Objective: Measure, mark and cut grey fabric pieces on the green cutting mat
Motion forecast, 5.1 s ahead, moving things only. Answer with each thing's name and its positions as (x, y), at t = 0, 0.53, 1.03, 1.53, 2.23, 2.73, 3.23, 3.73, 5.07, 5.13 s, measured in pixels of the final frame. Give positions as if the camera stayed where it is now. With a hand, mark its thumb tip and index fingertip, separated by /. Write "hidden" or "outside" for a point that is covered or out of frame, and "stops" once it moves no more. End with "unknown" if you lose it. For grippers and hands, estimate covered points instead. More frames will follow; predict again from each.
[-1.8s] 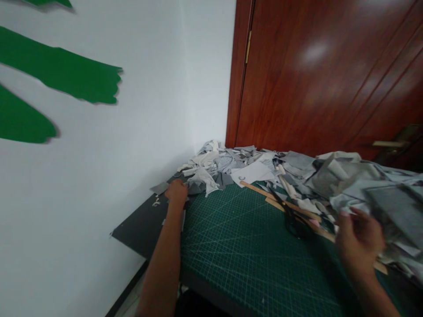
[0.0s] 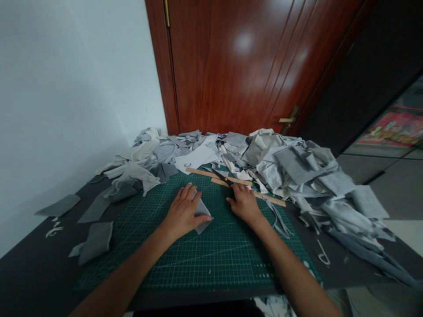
grey rectangular fabric piece: (202, 217) (207, 211) (202, 208) (202, 211) (194, 230) (195, 226) (195, 227) (195, 228) (191, 226) (191, 226)
black scissors: (227, 180) (234, 181) (258, 170) (267, 180) (260, 185) stops
light wooden ruler: (254, 193) (254, 193) (254, 193) (254, 193) (254, 193) (245, 194) (242, 193) (244, 193) (190, 228) (190, 227)
left hand: (209, 219)/(202, 198) (211, 217)/(204, 204) (213, 223)/(216, 218) (215, 233)/(222, 217) (221, 263)/(210, 228) (218, 266)/(211, 234) (216, 262)/(210, 233) (217, 264)/(210, 234) (218, 259)/(203, 232) (216, 258)/(202, 235)
right hand: (229, 198)/(229, 188) (237, 181)/(238, 184) (264, 173)/(263, 175) (271, 174)/(272, 177) (236, 192)/(233, 185) (234, 191)/(232, 188) (254, 191)/(260, 186) (249, 192)/(248, 187) (210, 210)/(209, 212) (220, 202)/(219, 202)

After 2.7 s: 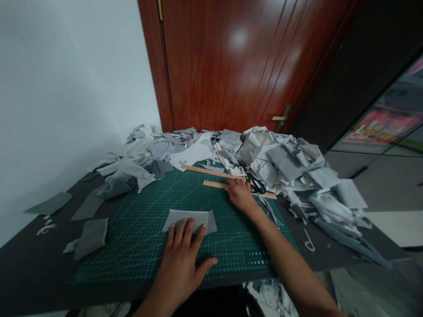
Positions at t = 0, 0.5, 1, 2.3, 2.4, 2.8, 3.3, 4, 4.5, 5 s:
light wooden ruler: (238, 189) (236, 189) (237, 189) (185, 223) (185, 222) (189, 224) (189, 223) (193, 224) stops
left hand: (212, 258)/(205, 228) (210, 254)/(204, 228) (211, 255)/(205, 228) (212, 251)/(197, 227) (210, 250)/(196, 229) (215, 257)/(204, 222) (215, 255)/(204, 223) (218, 261)/(205, 224) (214, 258)/(204, 226) (217, 262)/(207, 227)
right hand: (228, 188)/(226, 185) (247, 187)/(252, 182) (242, 188)/(241, 183) (204, 205)/(204, 207) (215, 198)/(213, 198) (251, 214)/(252, 202) (329, 285)/(315, 264) unknown

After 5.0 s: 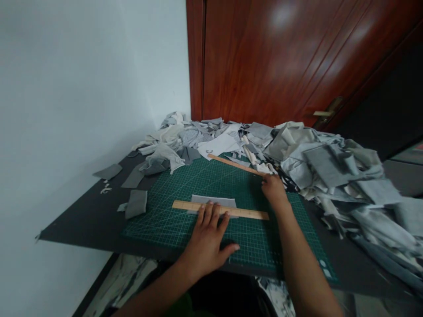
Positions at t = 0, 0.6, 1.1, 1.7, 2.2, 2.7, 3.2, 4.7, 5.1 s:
pink tailor's chalk: (257, 179) (247, 177) (228, 198) (228, 203) (229, 207) (228, 206) (231, 198) stops
left hand: (237, 247)/(230, 214) (220, 223)/(224, 206) (219, 221)/(223, 206) (198, 205)/(208, 204) (189, 202)/(198, 204) (214, 220)/(223, 212) (208, 220)/(222, 213) (211, 215)/(222, 211) (210, 217)/(221, 211)
right hand: (266, 182)/(263, 178) (248, 175)/(248, 180) (224, 196)/(225, 196) (224, 213)/(224, 211) (226, 217)/(225, 215) (226, 217)/(225, 214) (226, 205)/(224, 200) (230, 207)/(228, 203) (230, 207)/(228, 204)

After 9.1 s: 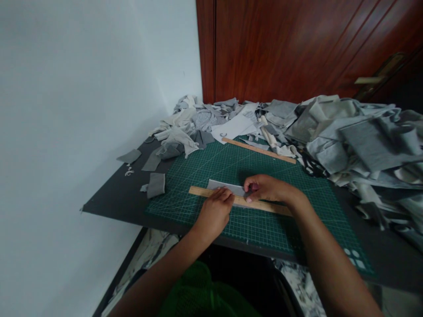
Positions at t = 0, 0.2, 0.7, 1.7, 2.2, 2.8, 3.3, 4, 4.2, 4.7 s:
pink tailor's chalk: (252, 188) (251, 188) (250, 189) hidden hidden (252, 187) (255, 185) (252, 181) (237, 185) (222, 207)
left hand: (224, 203)/(236, 198) (224, 204)/(236, 198) (225, 204)/(236, 200) (230, 206)/(232, 193) (224, 203)/(237, 207) (223, 195)/(235, 201) (225, 194)/(230, 200) (225, 198)/(228, 196) (227, 198)/(228, 196) (224, 193)/(230, 194)
right hand: (247, 202)/(247, 196) (247, 202)/(247, 196) (244, 201)/(247, 196) (244, 201)/(247, 195) (244, 202)/(247, 196) (246, 197)/(246, 194) (254, 199)/(248, 190) (250, 186)/(245, 184) (233, 188)/(235, 187) (224, 208)/(219, 205)

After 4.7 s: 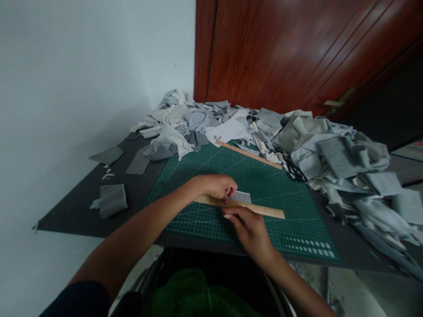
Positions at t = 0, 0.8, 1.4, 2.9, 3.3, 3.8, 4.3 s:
pink tailor's chalk: (225, 215) (259, 216) (228, 210) hidden hidden hidden hidden
right hand: (228, 216)/(222, 213) (260, 216)/(254, 216) (236, 214)/(228, 214) (213, 208)/(209, 209) (217, 208)/(214, 210) (244, 215)/(239, 215) (264, 221)/(255, 217)

